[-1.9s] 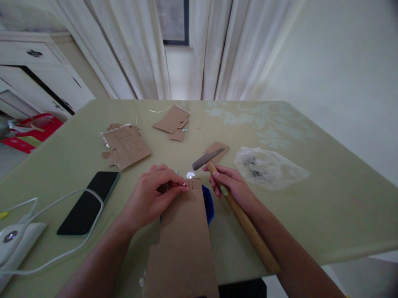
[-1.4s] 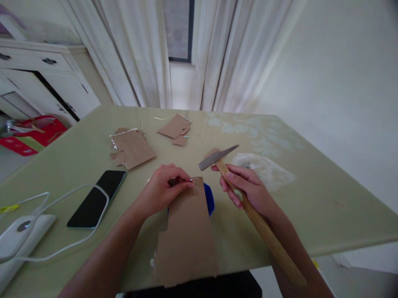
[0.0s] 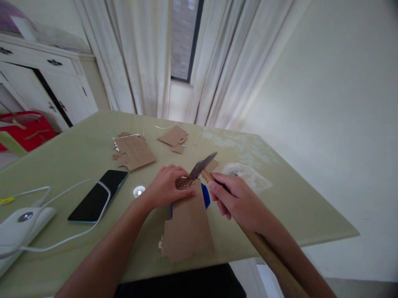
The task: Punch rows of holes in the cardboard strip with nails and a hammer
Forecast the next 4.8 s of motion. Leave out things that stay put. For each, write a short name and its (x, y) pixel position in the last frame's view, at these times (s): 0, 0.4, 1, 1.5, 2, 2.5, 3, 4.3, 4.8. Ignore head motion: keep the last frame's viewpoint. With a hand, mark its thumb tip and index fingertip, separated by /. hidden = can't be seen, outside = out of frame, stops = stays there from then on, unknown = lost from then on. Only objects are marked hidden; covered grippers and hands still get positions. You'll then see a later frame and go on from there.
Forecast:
wooden-handled hammer: (248, 230) (240, 227) (227, 194) (227, 200) (226, 202) (224, 203) stops
small metal nail: hidden hidden hidden hidden (166, 163) (190, 176) (184, 170) (191, 182) (191, 183)
left hand: (195, 193)/(191, 183) (196, 193)/(190, 184) (171, 167)/(170, 169) (171, 179)/(166, 182) (165, 166)/(162, 167) (184, 176)/(190, 176) (180, 172)/(185, 164) (189, 181)/(191, 183) (189, 182)/(191, 184)
right hand: (208, 184)/(215, 200) (205, 184)/(211, 199) (215, 163)/(207, 163) (213, 169)/(207, 169) (211, 169)/(204, 170) (209, 170)/(201, 171) (208, 171)/(201, 172) stops

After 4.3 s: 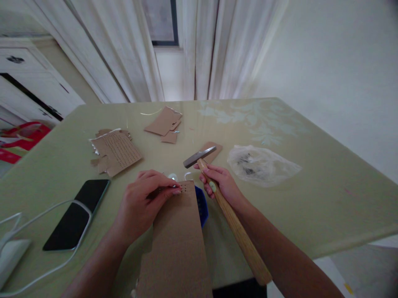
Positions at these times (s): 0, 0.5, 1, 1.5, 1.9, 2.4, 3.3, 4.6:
wooden-handled hammer: (228, 211) (227, 211) (226, 211) (226, 210) (225, 209) (224, 210) (225, 215) (222, 217)
right hand: (202, 168)/(195, 168) (201, 168)/(195, 168) (200, 168)/(194, 169) (200, 167)/(194, 169) (199, 168)/(194, 170) (199, 168)/(194, 169) (197, 180)/(190, 172) (188, 182)/(187, 177)

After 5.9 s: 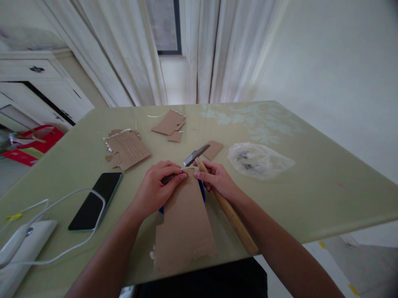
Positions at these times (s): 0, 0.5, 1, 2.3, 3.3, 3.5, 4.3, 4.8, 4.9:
wooden-handled hammer: (222, 201) (222, 201) (222, 202) (234, 197) (253, 222) (254, 223) (249, 223) (248, 212) (242, 198)
left hand: (186, 174)/(187, 177) (185, 174)/(185, 178) (186, 174)/(187, 175) (188, 175)/(187, 178) (188, 176)/(189, 180) (188, 176)/(189, 179) (197, 187)/(190, 173) (193, 182)/(189, 170) (173, 163)/(175, 157)
right hand: (192, 174)/(192, 167) (193, 174)/(192, 168) (193, 173)/(192, 169) (213, 158)/(202, 158) (197, 169)/(210, 192) (199, 167)/(210, 189) (202, 176)/(211, 194) (200, 172)/(210, 190) (204, 158)/(206, 170)

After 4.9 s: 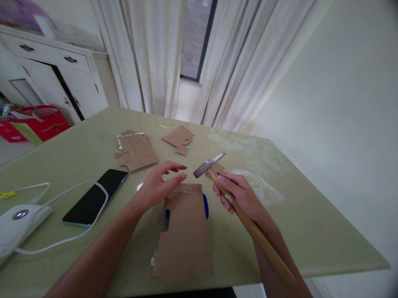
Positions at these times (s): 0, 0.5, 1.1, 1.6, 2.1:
wooden-handled hammer: (244, 219) (231, 212) (220, 219) stops
small metal nail: hidden hidden (188, 182) (193, 188) (194, 190)
left hand: (185, 174)/(185, 170) (168, 181)/(167, 183) (185, 180)/(182, 180) (194, 189)/(190, 190) (193, 191)/(190, 190)
right hand: (216, 176)/(214, 188) (213, 176)/(207, 177) (205, 180)/(197, 181) (203, 182)/(194, 183) (203, 182)/(195, 184)

